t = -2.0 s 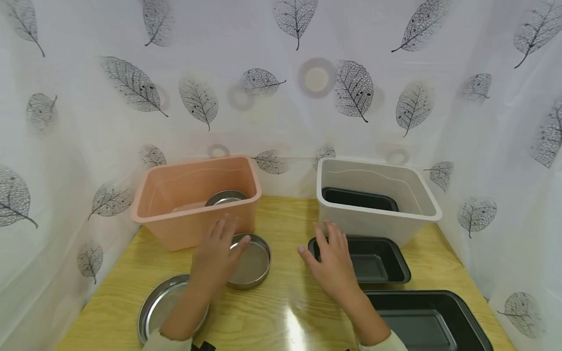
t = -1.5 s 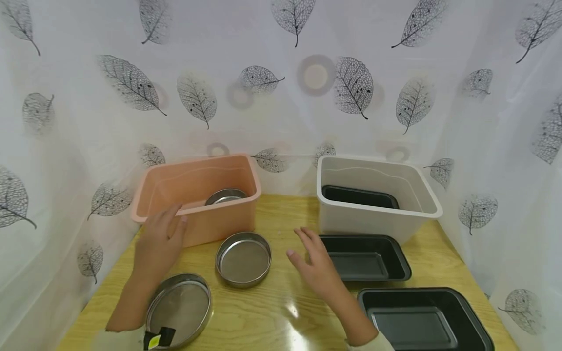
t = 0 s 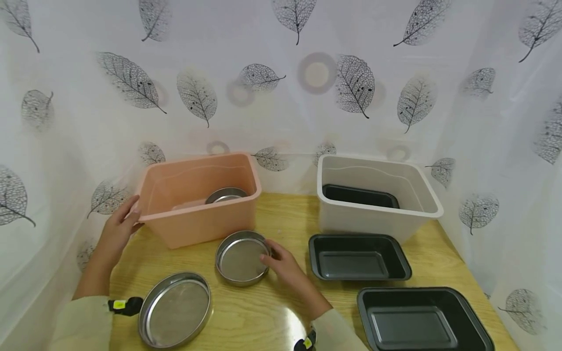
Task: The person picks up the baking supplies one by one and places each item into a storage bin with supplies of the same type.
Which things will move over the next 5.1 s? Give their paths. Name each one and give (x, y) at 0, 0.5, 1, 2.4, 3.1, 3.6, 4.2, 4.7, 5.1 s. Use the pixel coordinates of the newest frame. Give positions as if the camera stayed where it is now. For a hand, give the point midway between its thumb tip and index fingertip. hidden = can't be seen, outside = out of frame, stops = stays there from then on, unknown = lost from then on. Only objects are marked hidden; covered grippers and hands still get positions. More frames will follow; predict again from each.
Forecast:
round steel pan: (243, 258) (243, 258) (245, 257) (232, 235) (229, 198) (225, 179) (217, 172) (209, 175) (207, 177)
right hand: (262, 248) (260, 250) (264, 248) (258, 227) (256, 191) (250, 171) (237, 163) (228, 164) (223, 166)

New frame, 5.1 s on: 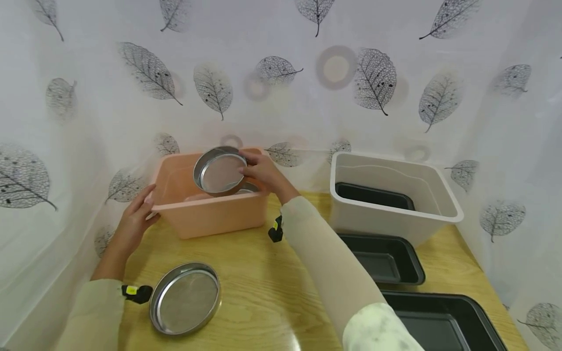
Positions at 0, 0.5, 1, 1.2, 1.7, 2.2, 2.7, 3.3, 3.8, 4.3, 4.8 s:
round steel pan: (220, 171) (216, 177) (222, 180) (228, 183) (235, 188) stops
right hand: (237, 160) (226, 163) (229, 168) (231, 170) (231, 170) (230, 161) (232, 166) (228, 195) (226, 229) (218, 257) (209, 271)

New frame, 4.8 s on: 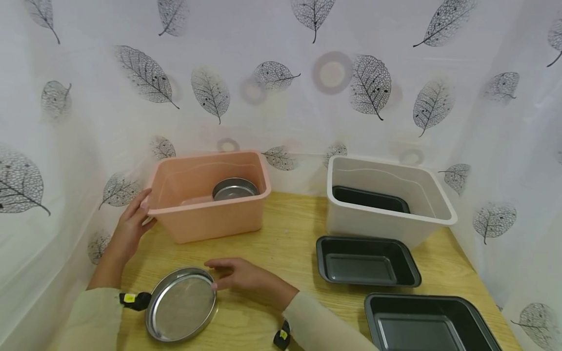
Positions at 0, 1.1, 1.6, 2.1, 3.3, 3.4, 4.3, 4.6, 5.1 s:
round steel pan: (181, 304) (191, 295) (197, 289) (203, 285) (202, 255) (201, 253) (209, 218) (215, 207) (223, 189)
right hand: (206, 275) (205, 270) (213, 265) (219, 262) (226, 236) (226, 234) (236, 201) (240, 191) (246, 174)

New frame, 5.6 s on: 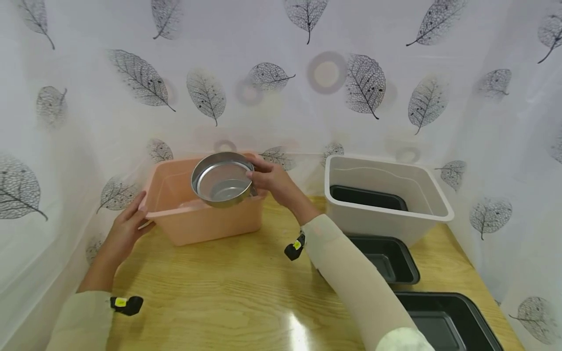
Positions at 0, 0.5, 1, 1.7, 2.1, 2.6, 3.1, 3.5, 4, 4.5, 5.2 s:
round steel pan: (223, 179) (223, 176) (221, 177) (224, 182) (228, 183) (233, 189) stops
left hand: (144, 199) (144, 199) (143, 198) (144, 199) (144, 199) (143, 199) (144, 199) (142, 199) (142, 211) (163, 241) (240, 245)
right hand: (245, 165) (242, 162) (237, 162) (232, 167) (232, 168) (233, 168) (240, 167) (255, 166) (286, 167) (331, 167) (400, 181)

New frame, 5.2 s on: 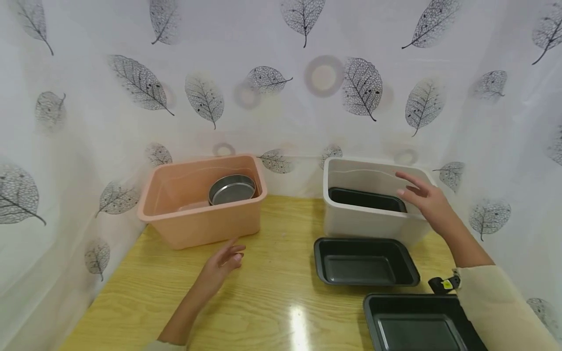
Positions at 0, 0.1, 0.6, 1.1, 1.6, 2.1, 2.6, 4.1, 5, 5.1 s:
black loaf pan: (366, 262) (366, 262) (366, 262) (366, 262) (366, 262) (364, 259) (365, 260) (361, 254) (377, 237) (378, 233)
left hand: (238, 247) (246, 246) (272, 243) (285, 251) (306, 252) (321, 252) (322, 252) (311, 243) (316, 221) (316, 217)
right hand: (398, 182) (408, 184) (443, 197) (442, 204) stops

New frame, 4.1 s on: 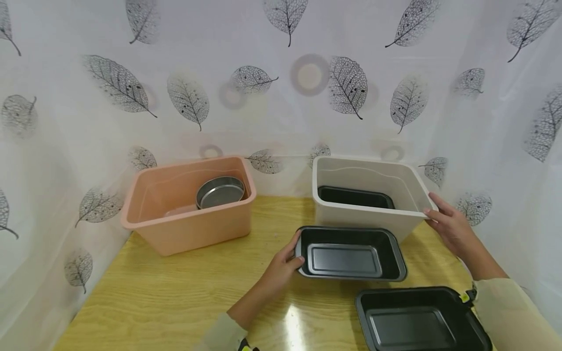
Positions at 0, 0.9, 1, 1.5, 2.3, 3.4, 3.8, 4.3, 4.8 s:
black loaf pan: (350, 253) (363, 236) (365, 232) (362, 195) (368, 178) (362, 182) (360, 186) (361, 189) (361, 194)
left hand: (301, 243) (305, 222) (306, 217) (306, 188) (324, 164) (330, 162) (333, 165) (337, 169) (342, 169)

